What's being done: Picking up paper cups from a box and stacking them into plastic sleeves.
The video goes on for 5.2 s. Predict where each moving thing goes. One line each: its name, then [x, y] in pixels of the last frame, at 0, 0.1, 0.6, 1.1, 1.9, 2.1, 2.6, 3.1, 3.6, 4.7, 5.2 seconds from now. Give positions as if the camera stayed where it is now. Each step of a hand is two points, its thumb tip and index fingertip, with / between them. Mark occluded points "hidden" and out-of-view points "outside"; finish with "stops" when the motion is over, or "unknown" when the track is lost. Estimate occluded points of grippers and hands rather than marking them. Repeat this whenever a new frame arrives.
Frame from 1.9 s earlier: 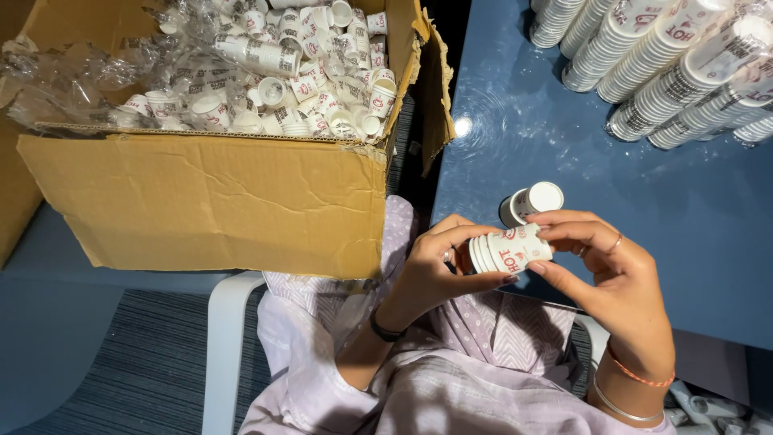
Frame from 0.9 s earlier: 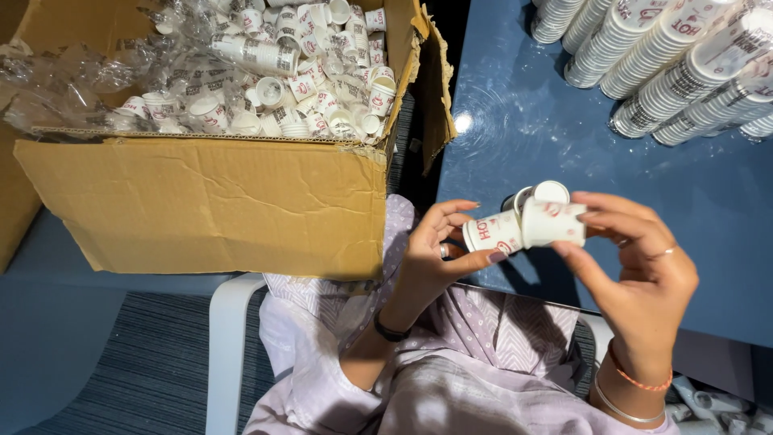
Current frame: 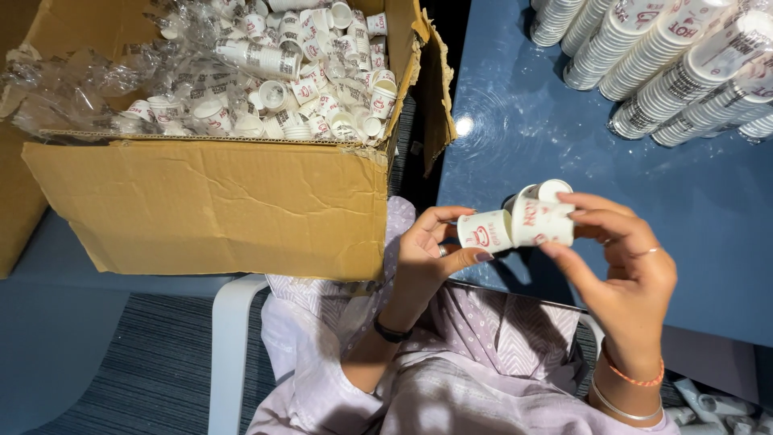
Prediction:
bunch of nested paper cups: [484, 231] [471, 218] [482, 208] [560, 194] [558, 201] stops
white printed paper cup: [542, 222] [586, 198] [550, 199] hidden hidden hidden hidden hidden hidden hidden hidden
crumpled clear plastic sleeve: hidden hidden hidden hidden hidden [346, 106] [227, 17] hidden hidden hidden hidden
bunch of white paper cups: hidden hidden hidden hidden hidden hidden hidden hidden [383, 106] [367, 110] [400, 182]
left hand: [485, 255]/[472, 214] [476, 245]/[456, 207] [491, 228]/[479, 193] [569, 216]/[555, 173] [384, 96]/[370, 85] [373, 109]/[356, 104] [297, 104]/[243, 88] [368, 145]/[375, 89] [384, 143]/[388, 101] [362, 112]/[372, 104] [397, 232]/[431, 200]
right hand: [537, 251]/[560, 218] [574, 221]/[610, 196] [575, 206]/[591, 181] [607, 199]/[625, 180] [631, 188]/[650, 171] [635, 196]/[652, 174] [700, 217]/[717, 201] [648, 225]/[711, 212] [647, 220]/[696, 204] [648, 211]/[708, 189] [580, 254]/[615, 239]

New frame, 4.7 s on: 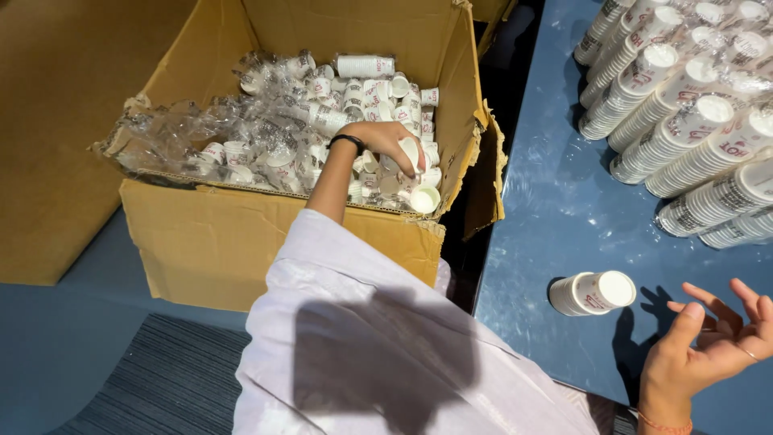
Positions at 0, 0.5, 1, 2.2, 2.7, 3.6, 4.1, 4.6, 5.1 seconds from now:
bunch of white paper cups: [414, 175] [454, 265] [462, 356] [469, 327] [484, 334] [536, 346] [643, 344] [612, 289] [617, 285]
white printed paper cup: hidden [512, 271] [593, 358] [608, 293] [608, 293] hidden hidden hidden hidden
white printed paper cup: hidden hidden hidden [498, 350] [582, 327] [613, 303] [613, 303] hidden hidden
left hand: [410, 178]/[419, 169] [445, 311]/[481, 286] [464, 383]/[491, 364] [484, 333]/[498, 312] [480, 321]/[501, 312] [554, 382]/[532, 324] [549, 339]/[545, 303] [394, 166]/[394, 159] [379, 190]/[377, 184]
right hand: [692, 314]/[758, 303] [624, 355]/[664, 349] [560, 361]/[610, 337] [632, 308]/[699, 284] [582, 352]/[601, 311] [600, 358]/[615, 321] [618, 359]/[669, 325] [596, 308]/[650, 275] [713, 319]/outside

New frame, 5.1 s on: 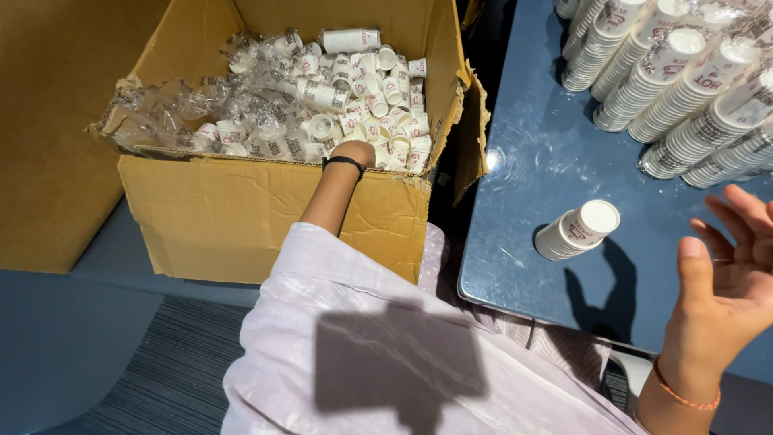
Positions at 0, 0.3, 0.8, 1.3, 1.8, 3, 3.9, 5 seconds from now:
crumpled clear plastic sleeve: hidden [307, 123] [269, 117] hidden hidden hidden hidden hidden
bunch of nested paper cups: hidden hidden hidden hidden hidden hidden [551, 266] [532, 268]
left hand: [367, 163]/[364, 158] [300, 120]/[304, 122] [367, 101]/[353, 88] [389, 187]/[400, 147] [382, 191]/[398, 158] [379, 194]/[382, 187] [540, 288]/[560, 244] [523, 273]/[549, 235]
right hand: [680, 240]/[750, 211] [735, 256]/[762, 223] [738, 232]/[716, 208] [709, 219]/[705, 193] [707, 231]/[681, 215] [698, 216]/[735, 196] [592, 288]/[640, 248] [626, 270]/[681, 255]

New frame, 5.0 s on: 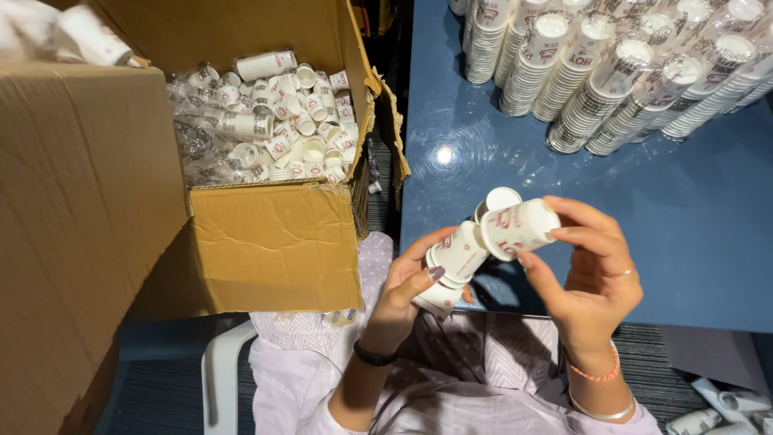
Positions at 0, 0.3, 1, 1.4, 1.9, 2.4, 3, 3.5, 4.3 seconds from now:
bunch of nested paper cups: [449, 266] [442, 258] [451, 270] [441, 263] [436, 258] [421, 259] [431, 245] [475, 240] [498, 202]
white printed paper cup: [521, 227] [520, 197] [497, 206] [497, 206] hidden hidden hidden hidden hidden
white printed paper cup: hidden [450, 240] [481, 258] [539, 209] [495, 206] [495, 206] hidden hidden hidden
white printed paper cup: hidden hidden hidden [455, 252] [449, 245] [530, 216] [503, 209] [500, 204] hidden
left hand: [439, 272]/[461, 232] [430, 266]/[439, 238] [452, 289]/[461, 242] [441, 277]/[442, 241] [434, 270]/[433, 233] [434, 269]/[427, 232] [443, 270]/[430, 225] [461, 259]/[467, 200] [510, 217]/[497, 178]
right hand: [519, 254]/[555, 233] [514, 220]/[537, 204] [476, 275]/[511, 232] [540, 225]/[560, 214] [511, 228]/[521, 205] [514, 235]/[545, 205] [501, 227]/[514, 202] [484, 263]/[498, 239] [503, 230]/[513, 186]

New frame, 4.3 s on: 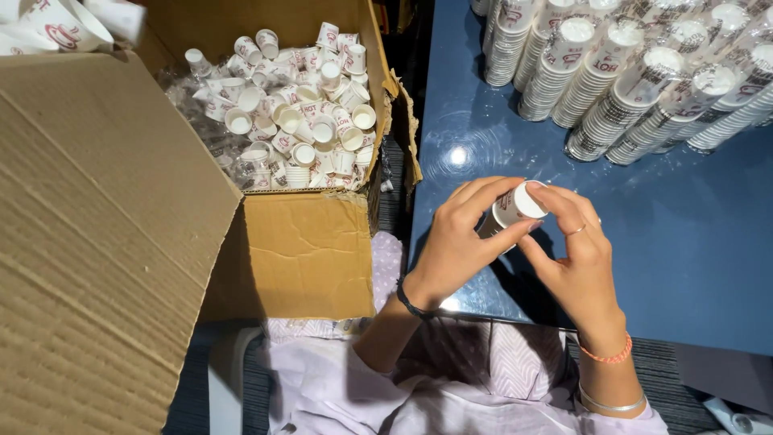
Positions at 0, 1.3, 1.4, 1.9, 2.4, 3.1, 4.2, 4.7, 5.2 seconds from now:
large open cardboard box of cups: [278, 169] [278, 169] [278, 169] [278, 169] [278, 169] [278, 169] [278, 169] [218, 177] [212, 162]
bunch of nested paper cups: [519, 205] [503, 200] [503, 200] [503, 200] [503, 200] [503, 200] hidden hidden hidden
white printed paper cup: hidden hidden hidden hidden [368, 152] [531, 238] [514, 199] stops
white printed paper cup: hidden hidden hidden hidden [343, 144] [439, 262] [457, 295] [468, 279] [551, 232]
left hand: [530, 221]/[520, 180] [355, 184]/[371, 134] [359, 186]/[370, 139] [354, 175]/[368, 159] [354, 152]/[345, 113] [460, 286]/[447, 229] [438, 285]/[456, 236] [363, 212]/[326, 193] [322, 197]/[283, 199]
right hand: [522, 234]/[535, 189] [670, 239]/[679, 212] [671, 236]/[690, 203] [687, 232]/[699, 208] [590, 249]/[602, 247] [511, 261]/[534, 245] [454, 322]/[459, 266] [459, 304]/[466, 260] [529, 256]/[576, 226]

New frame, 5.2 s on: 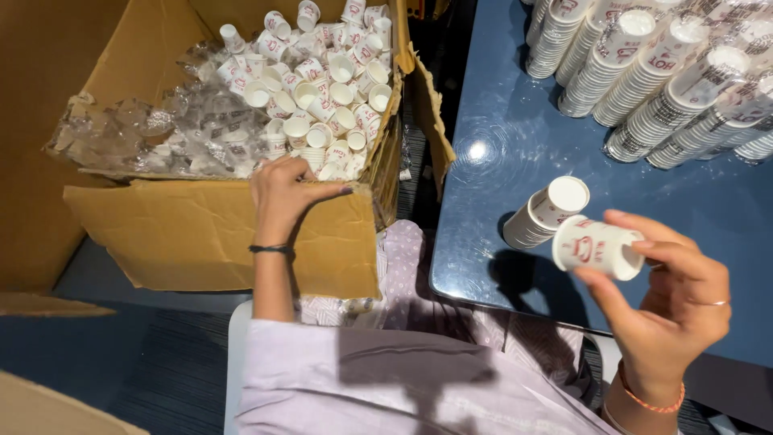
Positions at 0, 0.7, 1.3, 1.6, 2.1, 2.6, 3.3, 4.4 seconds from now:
large open cardboard box of cups: [236, 151] [328, 179] stops
white printed paper cup: [597, 248] [610, 214] [586, 219] stops
left hand: [343, 188]/[303, 188] [352, 222]/[321, 189] [369, 197]/[326, 171] [371, 199]/[331, 170] [374, 200]/[331, 170] [374, 203]/[331, 173] stops
right hand: [569, 271]/[627, 244] [588, 227]/[614, 207] [597, 231]/[623, 200] [597, 231]/[623, 200] [591, 231]/[616, 205] [589, 228]/[617, 203] [595, 227]/[626, 196] [598, 226]/[628, 196]

